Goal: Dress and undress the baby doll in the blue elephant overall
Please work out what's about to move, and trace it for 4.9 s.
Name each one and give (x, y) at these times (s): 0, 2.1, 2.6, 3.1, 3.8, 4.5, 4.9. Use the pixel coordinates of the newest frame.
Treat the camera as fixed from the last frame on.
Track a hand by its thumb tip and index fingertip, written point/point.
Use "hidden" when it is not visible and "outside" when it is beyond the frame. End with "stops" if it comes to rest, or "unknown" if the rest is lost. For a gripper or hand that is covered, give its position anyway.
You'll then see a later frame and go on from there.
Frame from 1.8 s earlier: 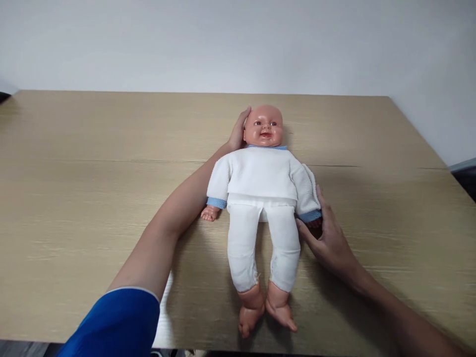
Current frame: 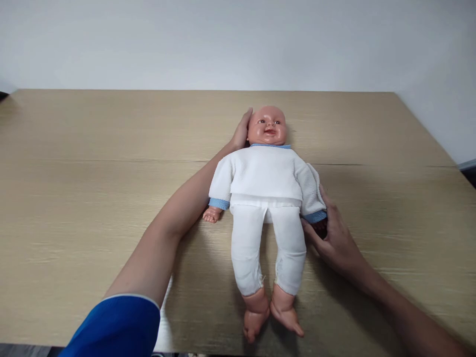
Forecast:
blue elephant overall: hidden outside outside (302, 349) hidden hidden hidden

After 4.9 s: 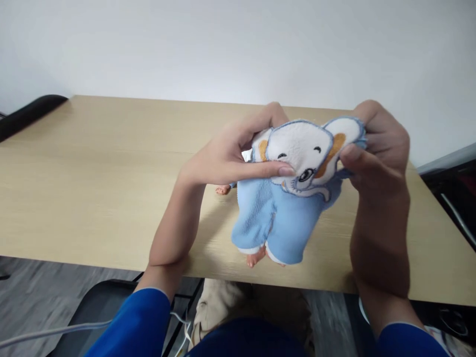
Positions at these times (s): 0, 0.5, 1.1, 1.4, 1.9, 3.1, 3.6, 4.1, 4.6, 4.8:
blue elephant overall: (286, 193) (269, 183) (282, 174) (280, 170) (276, 170) (274, 182) (274, 170) (286, 207) (283, 285) (271, 271)
left hand: (293, 178)/(280, 154) (288, 177)/(279, 143) (277, 166)/(278, 160) (273, 171)/(270, 163) unknown
right hand: (336, 148)/(343, 147) (302, 171)/(308, 142) (291, 180)/(293, 163) (299, 159)/(297, 144) (290, 164)/(292, 150) (287, 191)/(278, 177) (288, 199)/(284, 188) (300, 198)/(270, 180) (285, 273)/(259, 224) (265, 260)/(257, 229)

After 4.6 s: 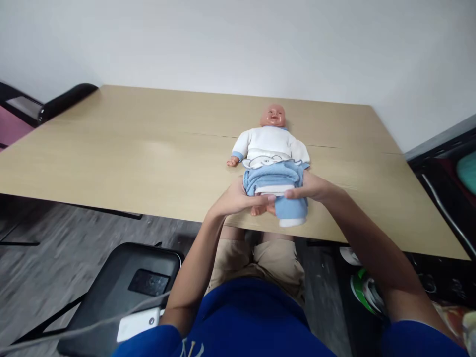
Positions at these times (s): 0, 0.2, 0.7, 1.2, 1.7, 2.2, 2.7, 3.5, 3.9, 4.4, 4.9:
blue elephant overall: (276, 185) (269, 196) (266, 195) (267, 186) (264, 202) (261, 203) (262, 198) (271, 184) stops
left hand: (279, 198)/(266, 197) (264, 197)/(258, 188) (255, 195)/(251, 184) (259, 185)/(256, 176) (253, 206)/(249, 202) (254, 210)/(248, 207) (249, 203)/(244, 191) (248, 185)/(245, 173) (270, 170)/(265, 162) (285, 178)/(281, 170) (279, 183)/(280, 182)
right hand: (279, 198)/(261, 177) (265, 203)/(259, 186) (267, 196)/(264, 183) (271, 179)/(272, 180) (266, 200)/(266, 198) (264, 206)/(263, 192) (263, 206)/(260, 185) (281, 173)/(280, 170) (281, 179)/(282, 176) (283, 183)/(279, 173) (287, 184)/(281, 181)

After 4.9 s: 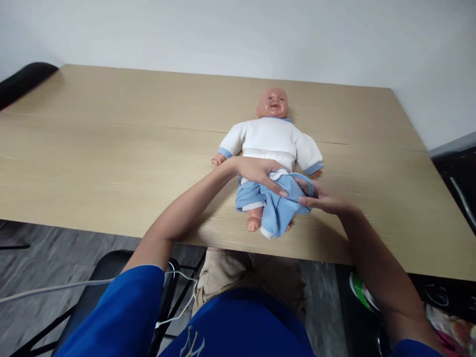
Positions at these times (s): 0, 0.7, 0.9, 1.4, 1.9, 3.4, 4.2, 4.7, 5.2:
blue elephant overall: (274, 201) (279, 201) (282, 198) (281, 199) (282, 193) (283, 184) (286, 213) (281, 221) (285, 222)
left hand: (283, 202)/(284, 196) (283, 205)/(283, 194) (276, 207)/(275, 197) (270, 212)/(271, 206) (273, 204)/(275, 198) (279, 199)/(287, 184) (278, 210)/(288, 202) (269, 217)/(286, 199) (272, 220)/(289, 201)
right hand: (293, 199)/(284, 190) (292, 200)/(286, 198) (296, 189)/(295, 191) (297, 215)/(287, 196) (306, 217)/(288, 200) unknown

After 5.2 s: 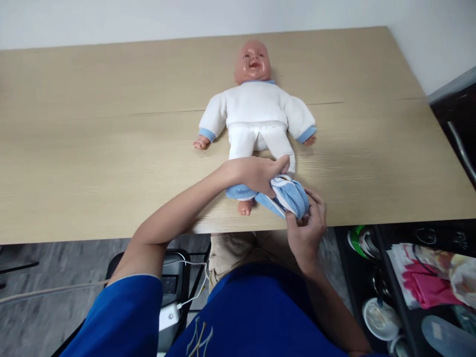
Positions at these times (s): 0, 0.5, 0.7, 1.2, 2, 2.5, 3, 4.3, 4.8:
baby doll in white clothes: (257, 123) (257, 123) (257, 123) (257, 123) (257, 123) (257, 123) (253, 102) (255, 113) (255, 115)
blue elephant overall: (283, 196) (284, 186) (281, 176) (274, 171) (260, 161) (257, 161) (258, 143) (257, 141) (258, 145)
left hand: (269, 196)/(284, 175) (277, 194)/(282, 167) (275, 185)/(282, 162) (265, 183)/(276, 155) (238, 148)/(231, 147) (229, 142)/(228, 149) (232, 117)/(226, 123) (220, 127)/(219, 134) (218, 123)/(224, 130)
right hand: (289, 211)/(294, 201) (293, 195)/(299, 191) (288, 187)/(302, 175) (288, 184)/(291, 171) (281, 144)/(286, 144) (281, 143)/(287, 147) (277, 117)/(285, 122) (288, 127)/(292, 132) unknown

